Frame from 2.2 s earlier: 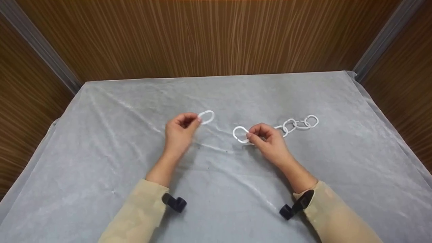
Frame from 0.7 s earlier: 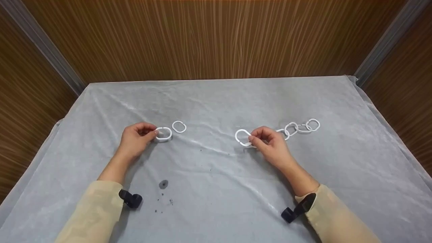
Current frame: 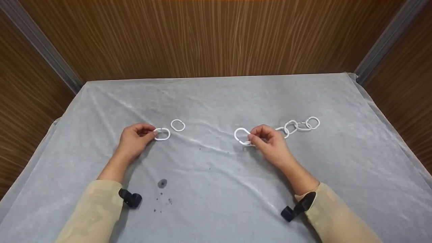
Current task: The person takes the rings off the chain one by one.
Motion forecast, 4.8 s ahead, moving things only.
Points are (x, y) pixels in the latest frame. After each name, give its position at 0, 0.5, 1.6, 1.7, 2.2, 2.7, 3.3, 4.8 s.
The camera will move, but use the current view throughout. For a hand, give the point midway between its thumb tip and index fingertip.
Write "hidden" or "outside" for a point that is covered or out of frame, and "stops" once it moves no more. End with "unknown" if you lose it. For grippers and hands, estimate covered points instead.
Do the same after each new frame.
white plastic oval ring: (243, 136) (242, 136) (242, 140) (241, 140) (241, 143) (240, 146) (239, 147) (232, 137)
left hand: (160, 130) (159, 129) (224, 129) (228, 130) (235, 135) (237, 140) (237, 143) (229, 135)

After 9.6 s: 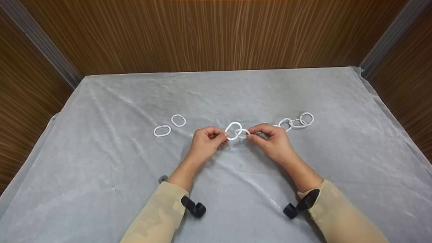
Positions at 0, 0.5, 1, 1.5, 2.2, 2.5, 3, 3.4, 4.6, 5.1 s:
white plastic oval ring: (233, 131) (233, 130) (232, 130) (232, 131) (228, 125) (222, 123) (205, 122) (192, 127) (191, 133) (191, 133)
left hand: (231, 134) (231, 134) (230, 134) (230, 134) (226, 129) (220, 125) (202, 122) (190, 126) (189, 130) (194, 126)

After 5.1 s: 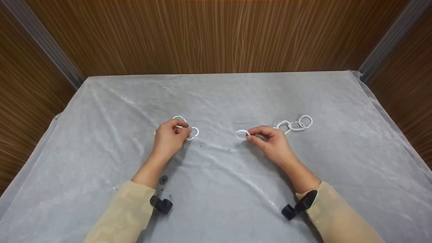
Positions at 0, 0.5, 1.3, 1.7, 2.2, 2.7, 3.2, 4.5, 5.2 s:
white plastic oval ring: (243, 135) (243, 135) (243, 137) (243, 137) (242, 139) (240, 140) (240, 141) (234, 132) (234, 132)
left hand: (194, 127) (220, 125) (234, 129) (235, 133) (238, 134) (239, 137) (240, 138) (232, 131) (232, 130)

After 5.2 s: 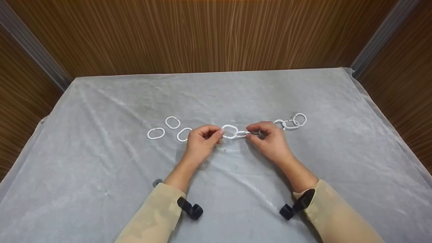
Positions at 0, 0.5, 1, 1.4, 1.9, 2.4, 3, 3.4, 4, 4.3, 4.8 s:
left hand: (227, 130) (227, 130) (227, 129) (226, 128) (229, 131) (234, 137) (236, 139) stops

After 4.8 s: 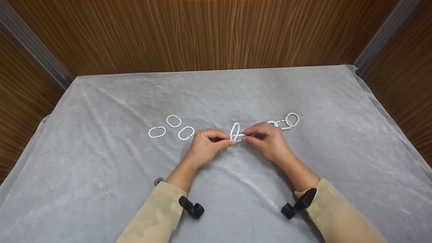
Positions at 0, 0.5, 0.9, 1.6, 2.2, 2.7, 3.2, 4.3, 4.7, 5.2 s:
white plastic oval ring: (235, 132) (234, 130) (230, 127) (225, 120) (206, 109) (201, 110) (201, 113) stops
left hand: (237, 139) (236, 138) (233, 135) (222, 122) (204, 107) (200, 106) (201, 109) (217, 112) (228, 121) (231, 131)

